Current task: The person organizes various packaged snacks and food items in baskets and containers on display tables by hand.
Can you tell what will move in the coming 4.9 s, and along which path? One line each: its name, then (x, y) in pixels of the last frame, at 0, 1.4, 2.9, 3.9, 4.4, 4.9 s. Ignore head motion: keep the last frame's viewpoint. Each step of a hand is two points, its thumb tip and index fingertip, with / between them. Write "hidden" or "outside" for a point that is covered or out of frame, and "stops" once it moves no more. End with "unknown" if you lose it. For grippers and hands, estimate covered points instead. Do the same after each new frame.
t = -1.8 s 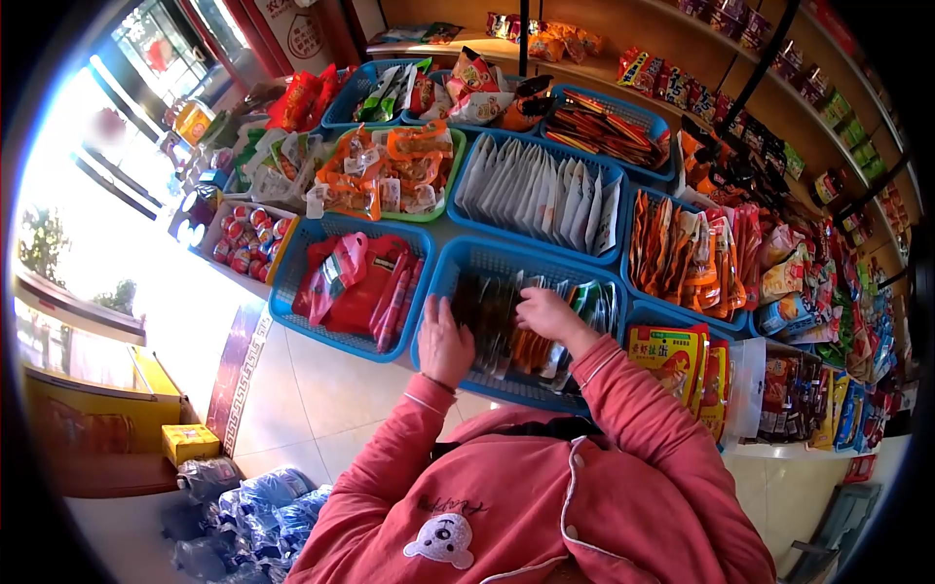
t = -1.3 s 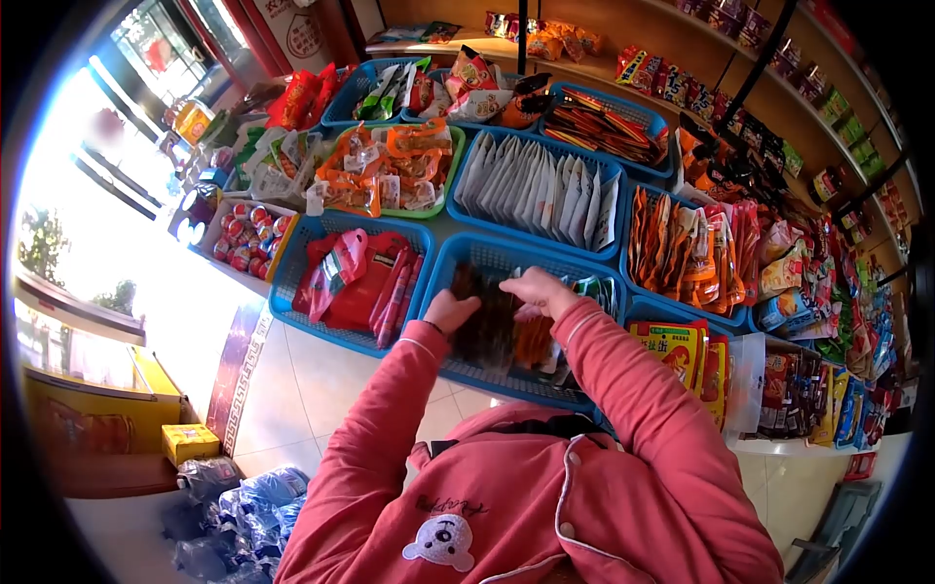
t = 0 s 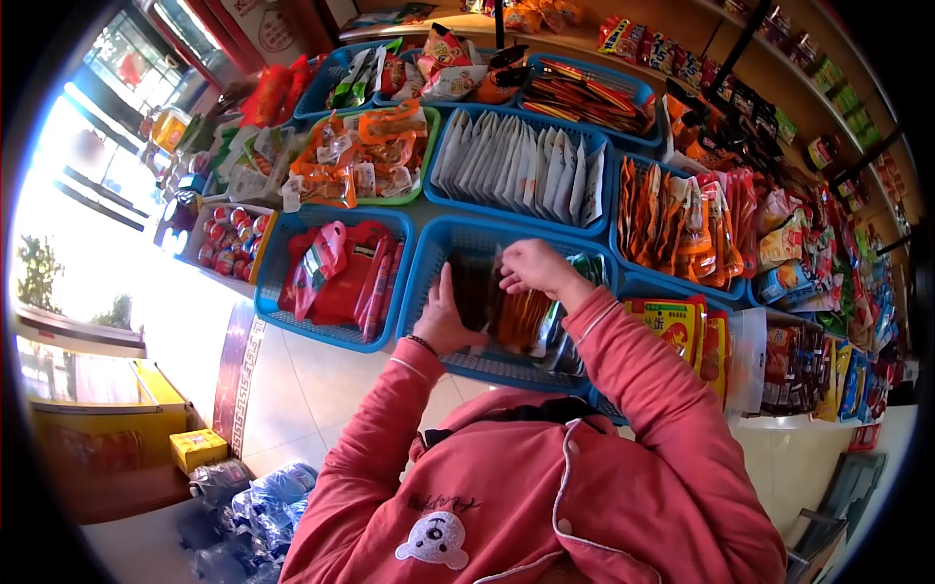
bunch of dark snack packets: (475, 292) (462, 248) (469, 294) stops
left hand: (489, 341)/(446, 264) (462, 280)/(431, 231) (461, 300)/(435, 272) (497, 310)/(470, 263) (492, 316)/(475, 273) (484, 316)/(467, 269)
right hand: (499, 269)/(499, 269) (469, 285)/(493, 230) (487, 317)/(498, 288) (533, 342)/(562, 300) (555, 311)/(570, 280) (551, 324)/(563, 289)

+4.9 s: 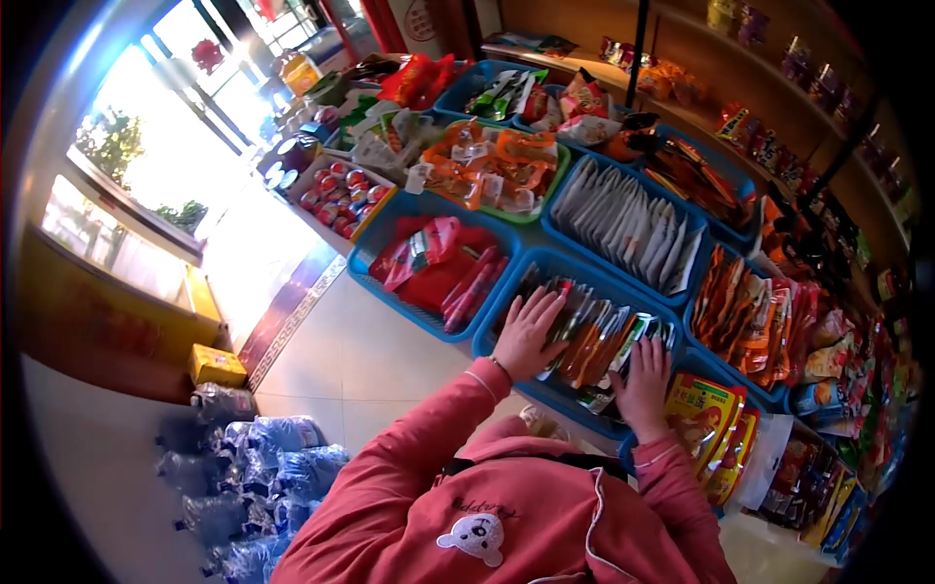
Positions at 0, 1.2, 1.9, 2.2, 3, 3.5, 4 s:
red snack pouch: (416, 251) (416, 251) (409, 218) (380, 221) (384, 234) (383, 229) (377, 228)
red snack pouch: (446, 270) (446, 270) (446, 270) (446, 270) (456, 261) (429, 255) (440, 264)
left hand: (563, 344)/(563, 299) (438, 271)/(438, 238) (390, 220)/(393, 211) (363, 205)/(362, 189) (450, 277)/(439, 270) (409, 256)/(406, 250) (420, 265)/(415, 260)
right hand: (614, 371)/(635, 344) (641, 473)/(660, 473) (568, 355)/(582, 337) (442, 305)/(447, 288) (449, 310)/(455, 300) (449, 313)/(458, 307) (450, 314)/(459, 309)

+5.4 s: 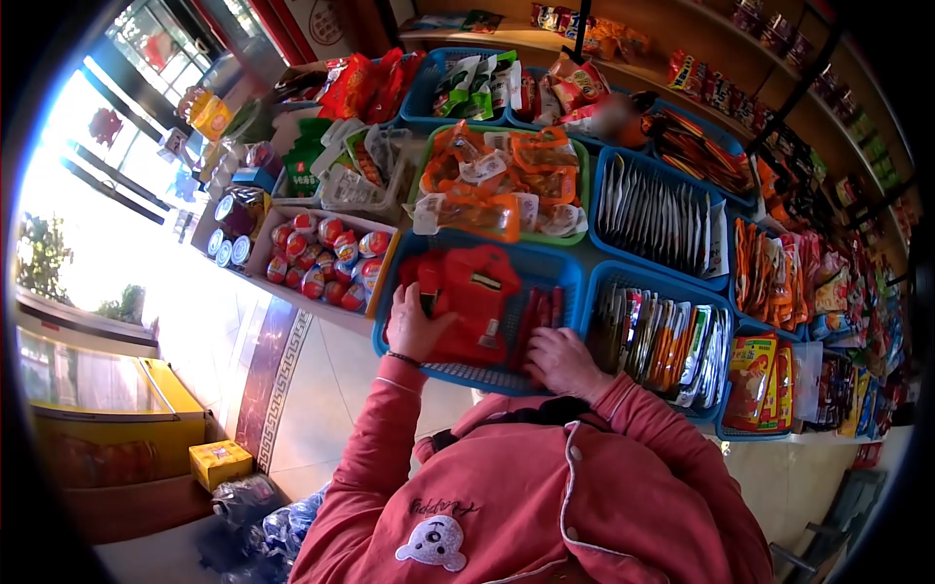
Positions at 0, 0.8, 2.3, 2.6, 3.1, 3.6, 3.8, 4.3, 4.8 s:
left hand: (452, 313)/(419, 283) (554, 332)/(535, 324) (553, 332)/(553, 310) (549, 323)/(553, 314) (555, 330)/(560, 313) (529, 355)/(551, 329) (516, 364)/(542, 340) (495, 340)/(478, 295) (474, 328)/(451, 292)
right hand: (527, 367)/(531, 358) (558, 343)/(559, 335) (544, 323)/(553, 312) (543, 320)/(562, 296) (549, 313)/(567, 287) (560, 362)/(551, 352) (556, 362)/(547, 352) (524, 373)/(522, 357) (526, 371)/(526, 355)

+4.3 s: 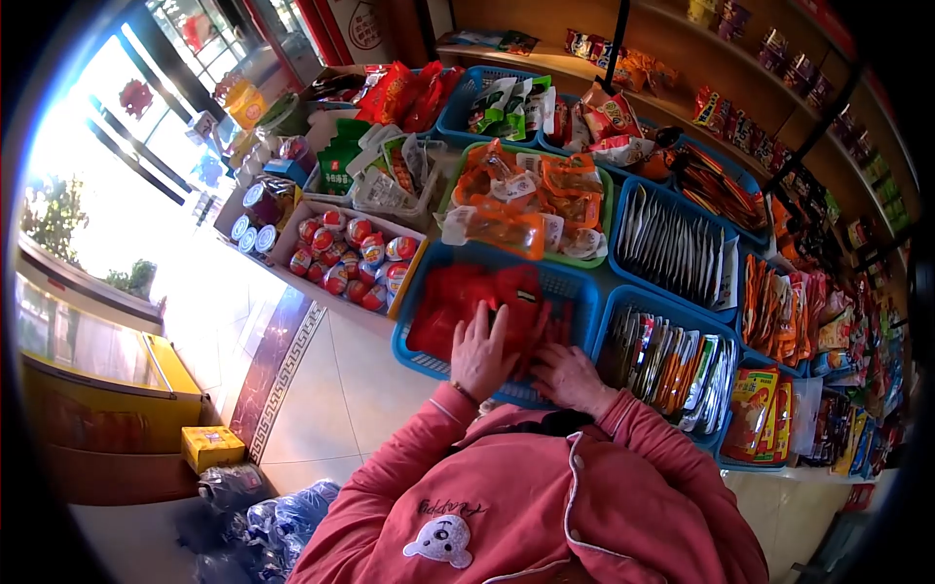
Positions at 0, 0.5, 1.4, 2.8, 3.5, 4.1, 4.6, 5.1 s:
orange and clear snack packet: (495, 231) (495, 231) (467, 179) (495, 163) (481, 134) (573, 336) (573, 336) (558, 331)
orange and clear snack packet: hidden hidden (499, 220) (499, 220) (499, 220) (503, 213) (492, 184) (585, 334)
orange and clear snack packet: hidden hidden (538, 224) (538, 224) (538, 224) (538, 224) (538, 224) (533, 204)
left hand: (512, 352)/(500, 307) (493, 338)/(473, 302) (464, 202)/(456, 193) (503, 175)/(503, 169) (491, 153)/(478, 134) (520, 229)/(522, 214) (484, 219)/(485, 208) (551, 235)/(558, 224)
right hand: (536, 386)/(535, 371) (538, 384)/(538, 369) (540, 380)/(542, 372) (543, 373)/(542, 365) (539, 368)/(543, 359) (562, 339)/(565, 322) (556, 341)/(558, 321) (571, 337)/(571, 319)

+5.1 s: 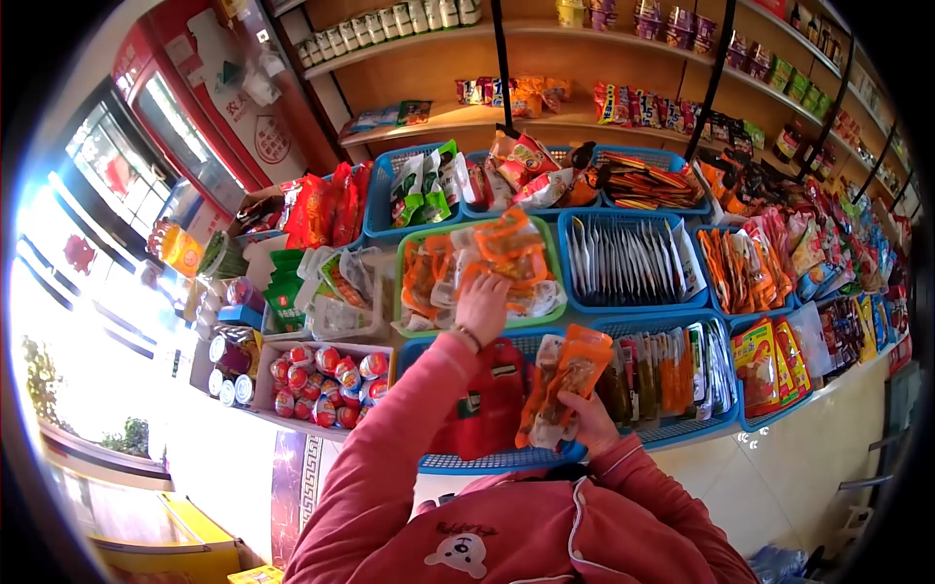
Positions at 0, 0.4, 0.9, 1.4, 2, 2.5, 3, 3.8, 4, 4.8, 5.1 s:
orange and clear snack packet: (548, 391) (543, 393) (539, 397) (533, 395) (535, 396) (529, 397) (527, 397) (571, 389) (583, 387) (586, 382) (591, 387)
orange and clear snack packet: (574, 380) (570, 383) (563, 388) (557, 388) (557, 389) (552, 390) (551, 390) (582, 383) (590, 382) (594, 374) (601, 375)
orange and clear snack packet: (479, 282) (461, 267) (500, 235) (477, 236) (484, 246) (424, 266) (484, 282) (553, 360) (561, 369) (562, 375) (563, 380)
left hand: (507, 305)/(510, 291) (469, 285)/(451, 282) (503, 258)/(489, 240) (490, 261)/(476, 242) (495, 277)/(483, 261) (435, 259)/(440, 260) (503, 311)/(465, 280) (556, 378)/(546, 345) (562, 369)/(572, 349) (546, 390)/(546, 374) (540, 385)/(539, 374)
right hand: (562, 393)/(555, 375) (559, 396)/(550, 382) (553, 397)/(546, 383) (552, 395)/(543, 383) (554, 398)/(544, 384) (548, 399)/(539, 386) (545, 399)/(537, 385) (583, 381)/(564, 371) (588, 382)/(564, 372) (576, 395)/(555, 380) (577, 400)/(559, 381)

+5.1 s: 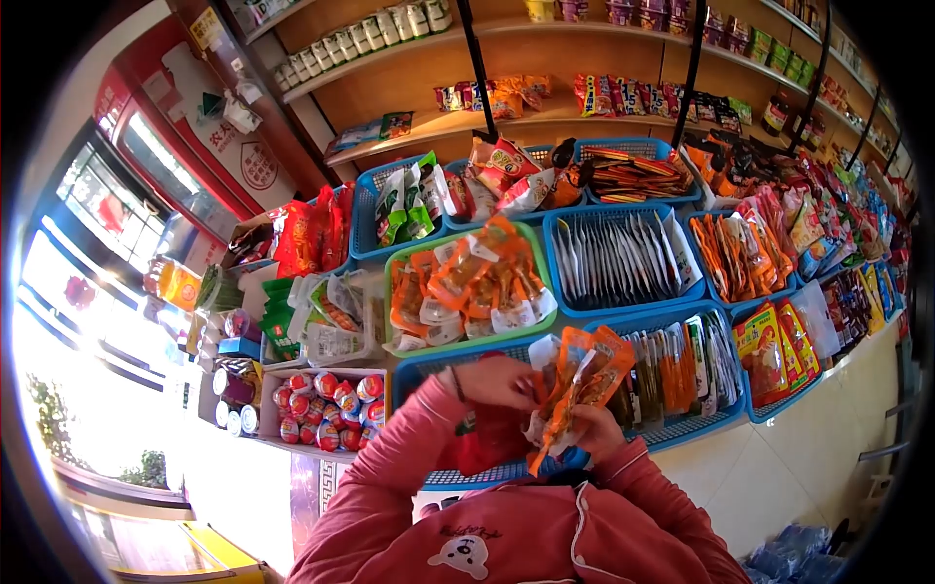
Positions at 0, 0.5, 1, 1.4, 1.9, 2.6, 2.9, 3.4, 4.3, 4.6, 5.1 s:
orange and clear snack packet: (587, 394) (583, 388) (580, 387) (579, 385) (581, 384) (577, 383) stops
orange and clear snack packet: (473, 260) (489, 246) (493, 242) (433, 253) (450, 288) (442, 291) (444, 290) (469, 275) (467, 280) (466, 283) (466, 288)
left hand: (532, 398)/(532, 386) (483, 274)/(465, 244) (494, 271)/(473, 235) (425, 260)/(428, 255) (471, 309)/(444, 295) (446, 303)/(427, 284) (463, 294)/(441, 295) (491, 287)/(470, 288) (484, 313)/(470, 292) (479, 325)/(463, 295) (319, 338)/(285, 323)

